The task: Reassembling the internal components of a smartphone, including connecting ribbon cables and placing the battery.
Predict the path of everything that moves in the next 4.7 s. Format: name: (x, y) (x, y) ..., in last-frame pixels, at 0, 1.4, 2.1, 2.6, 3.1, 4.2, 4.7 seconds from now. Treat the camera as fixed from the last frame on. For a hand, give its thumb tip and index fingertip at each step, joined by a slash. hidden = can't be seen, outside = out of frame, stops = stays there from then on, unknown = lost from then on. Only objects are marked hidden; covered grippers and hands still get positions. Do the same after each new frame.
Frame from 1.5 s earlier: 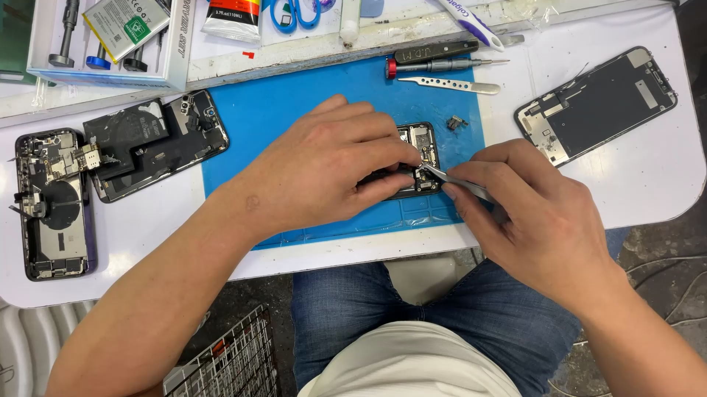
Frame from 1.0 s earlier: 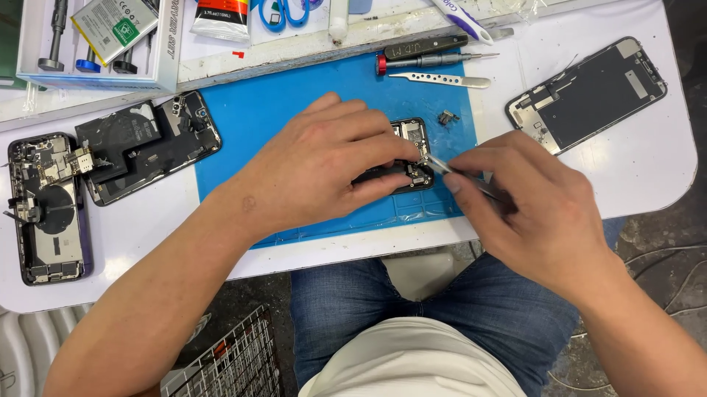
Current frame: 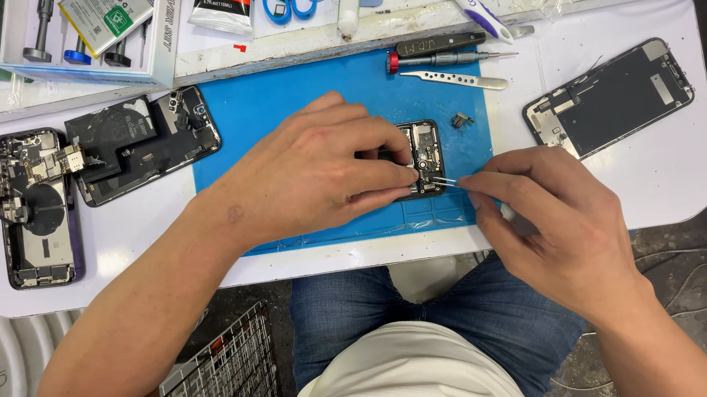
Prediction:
left hand: (411, 192)/(409, 185) (420, 171)/(411, 182) (429, 178)/(424, 182) (433, 181)/(424, 180) (434, 185)/(425, 181) (435, 178)/(425, 181) (429, 199)/(421, 185)

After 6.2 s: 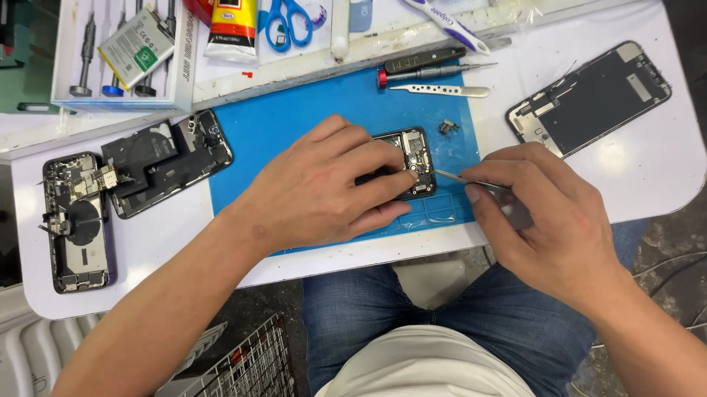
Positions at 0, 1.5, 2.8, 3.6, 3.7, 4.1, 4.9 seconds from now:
silver metal tweezers: (475, 185) (483, 175) (438, 152) (441, 163) (439, 162) (421, 156) (417, 148)
left hand: (413, 207)/(407, 181) (378, 147)/(385, 119) (392, 131)/(387, 127) stops
right hand: (479, 188)/(471, 177) (474, 178)/(461, 156) (434, 156)/(422, 144) (440, 166)/(427, 157) (440, 166)/(428, 157) (442, 164)/(426, 160) (438, 159)/(421, 151)

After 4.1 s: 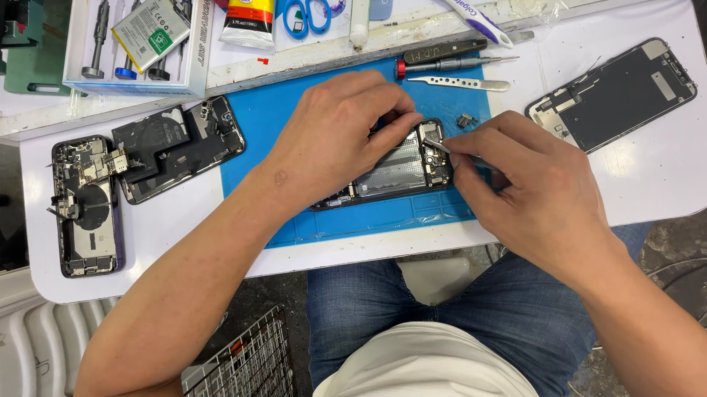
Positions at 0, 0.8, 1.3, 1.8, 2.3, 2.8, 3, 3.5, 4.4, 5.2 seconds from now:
silver metal tweezers: (444, 148) (440, 140) (439, 133) (440, 132) (435, 130) (435, 129) (453, 67) (403, 76) hidden (385, 81)
left hand: (418, 118)/(405, 120) (416, 116)/(404, 119) (413, 116)/(407, 119) (411, 118)/(405, 121) (400, 124)/(402, 125) (382, 136)/(385, 132) (380, 138)/(383, 132) (379, 131)/(362, 143) (375, 134)/(370, 132) (374, 132)/(378, 124)
right hand: (466, 157)/(449, 151) (461, 151)/(445, 143) (461, 143)/(441, 134) (457, 141)/(441, 132) (458, 141)/(440, 130) (455, 134)/(441, 126) (473, 90)/(442, 50) (427, 112)/(418, 105) (421, 102)/(416, 97) (422, 107)/(412, 108)

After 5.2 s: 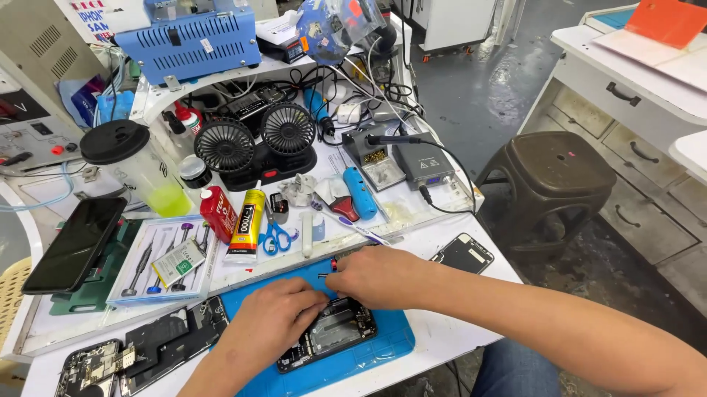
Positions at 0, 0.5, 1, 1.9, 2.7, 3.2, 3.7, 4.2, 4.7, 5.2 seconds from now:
left hand: (322, 308)/(325, 302) (319, 309)/(323, 303) (318, 309)/(322, 303) (316, 309)/(322, 305) (318, 309)/(323, 303) (317, 310)/(323, 304) (315, 310)/(321, 305) (310, 307)/(312, 306) (303, 314)/(307, 308) (300, 315)/(304, 310)

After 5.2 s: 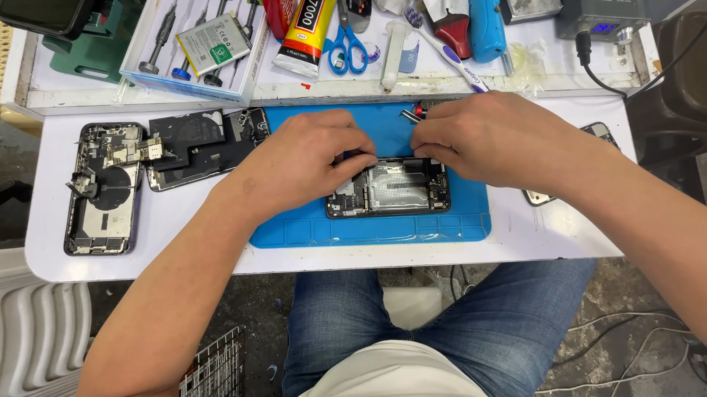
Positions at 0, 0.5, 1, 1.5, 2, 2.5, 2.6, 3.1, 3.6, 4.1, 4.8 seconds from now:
silver metal tweezers: (411, 116) (401, 120) (390, 123) (375, 124) (362, 123) (365, 120) (364, 120) (417, 109) (411, 115) (410, 115) (430, 127)
left hand: (368, 159)/(372, 155) (368, 163)/(370, 160) (366, 160)/(367, 161) (360, 158)/(360, 163) (359, 161)/(357, 166) stops
right hand: (426, 147)/(426, 155) (424, 144)/(427, 153) (413, 151)/(413, 153) (400, 153)/(399, 153) (386, 150)/(391, 152) (384, 150)/(396, 152) (386, 149)/(394, 152) (426, 149)/(421, 151) (424, 151)/(420, 156) (425, 149)/(422, 157) (426, 158)/(417, 154)

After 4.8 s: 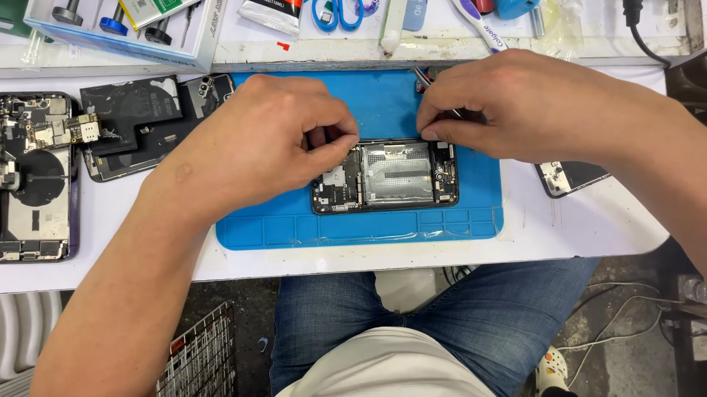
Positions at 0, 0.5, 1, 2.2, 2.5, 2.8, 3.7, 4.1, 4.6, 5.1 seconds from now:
silver metal tweezers: (440, 97) (415, 83) (408, 85) (431, 98) (438, 102) (450, 91) (499, 48) stops
open black smartphone with silver battery bay: (384, 175) (384, 175) (384, 175) (366, 182) (378, 183) (415, 142) outside outside outside outside
left hand: (346, 137)/(344, 147) (349, 139)/(349, 146) (350, 142)/(353, 148) (345, 218)/(345, 138) (345, 211)/(352, 131) (390, 183)/outside outside outside outside outside
right hand: (434, 136)/(421, 131) (431, 130)/(431, 135) (428, 128)/(439, 135) (422, 141)/(431, 133) (439, 153)/(437, 161) (486, 137)/(468, 148) (463, 12)/(449, 14) (461, 21)/(448, 25) (456, 24)/(452, 32) (454, 30)/(451, 35)

